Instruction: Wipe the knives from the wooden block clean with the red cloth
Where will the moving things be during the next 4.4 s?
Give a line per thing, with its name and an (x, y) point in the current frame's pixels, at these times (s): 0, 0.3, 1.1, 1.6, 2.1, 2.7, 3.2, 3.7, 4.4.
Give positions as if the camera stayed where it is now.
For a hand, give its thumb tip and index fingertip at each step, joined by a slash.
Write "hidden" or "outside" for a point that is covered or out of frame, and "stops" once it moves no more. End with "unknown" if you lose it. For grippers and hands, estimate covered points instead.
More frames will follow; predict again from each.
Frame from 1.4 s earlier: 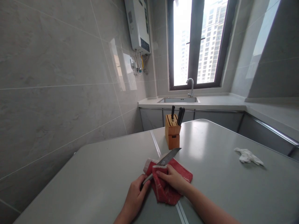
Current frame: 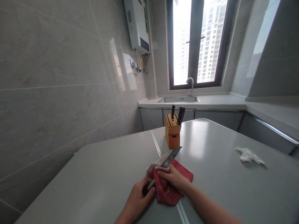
black-handled kitchen knife: (165, 164) (166, 163) (164, 163) (153, 161) (161, 162) (164, 164) (165, 161) (164, 161) (158, 160)
left hand: (155, 187)/(156, 186) (154, 185)/(156, 188) (150, 181)/(152, 186) (146, 177)/(146, 187) (150, 181)/(149, 189) (151, 183)/(156, 185) (151, 183)/(154, 186) (150, 182)/(154, 185) (148, 180)/(151, 186)

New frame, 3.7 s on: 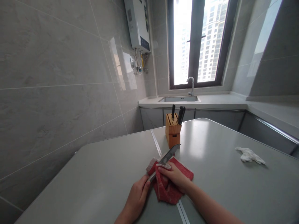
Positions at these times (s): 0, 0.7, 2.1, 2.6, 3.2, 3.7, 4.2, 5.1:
black-handled kitchen knife: (164, 161) (158, 160) (165, 160) (155, 159) (164, 163) (166, 160) (168, 163) (166, 163)
left hand: (150, 181)/(154, 185) (148, 179)/(151, 185) (150, 180)/(149, 189) (146, 177)/(147, 186) (154, 184)/(159, 179) (147, 177)/(153, 194) (152, 183)/(151, 191) (160, 196)/(157, 191)
right hand: (160, 168)/(158, 166) (159, 168)/(158, 167) (160, 167)/(159, 166) (159, 169)/(157, 167) (157, 178)/(156, 171) (161, 168)/(160, 168) (159, 172)/(158, 167) (158, 181)/(156, 173)

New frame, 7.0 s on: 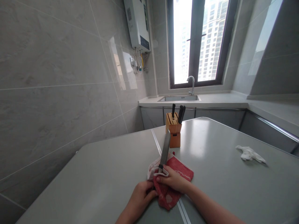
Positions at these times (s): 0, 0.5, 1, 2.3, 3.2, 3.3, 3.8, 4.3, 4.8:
left hand: (160, 191)/(161, 194) (158, 188)/(160, 192) (157, 186)/(160, 191) (153, 182)/(156, 194) (153, 181)/(155, 196) (153, 181)/(155, 196) (155, 183)/(156, 194) (158, 187)/(157, 195) (158, 187)/(157, 196)
right hand: (156, 180)/(155, 173) (157, 176)/(156, 171) (156, 176)/(156, 172) (157, 173)/(155, 172) (157, 172)/(155, 170) (157, 173)/(155, 170) (157, 171)/(155, 171) (158, 167)/(157, 168) (158, 167)/(156, 168)

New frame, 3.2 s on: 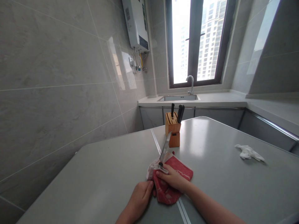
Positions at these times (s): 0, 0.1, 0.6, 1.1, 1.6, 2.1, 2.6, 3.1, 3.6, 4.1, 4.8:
left hand: (153, 181)/(155, 195) (153, 181)/(155, 196) (155, 183)/(156, 194) (157, 186)/(157, 195) stops

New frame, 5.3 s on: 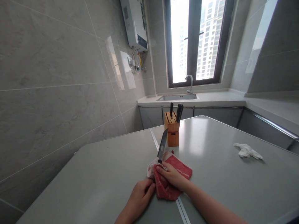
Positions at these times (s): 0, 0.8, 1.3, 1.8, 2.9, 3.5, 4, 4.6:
left hand: (155, 183)/(155, 193) (152, 180)/(153, 193) (154, 182)/(155, 192) (154, 182)/(157, 187) (156, 185)/(155, 187) (154, 183)/(156, 185) (154, 183)/(157, 186) (153, 185)/(153, 192)

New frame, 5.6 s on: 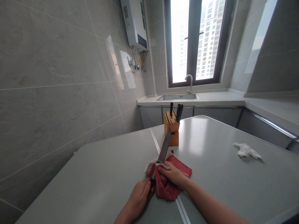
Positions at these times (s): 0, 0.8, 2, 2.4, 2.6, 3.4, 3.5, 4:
left hand: (151, 179)/(153, 192) (156, 184)/(157, 184) (150, 177)/(152, 192) (150, 178)/(153, 195) (149, 177)/(154, 191) (152, 178)/(153, 190) (151, 178)/(153, 190) (154, 181)/(156, 187)
right hand: (158, 168)/(157, 170) (157, 166)/(157, 167) (160, 161)/(159, 166) (157, 172)/(155, 165) (157, 174)/(156, 167) (157, 168)/(156, 168) stops

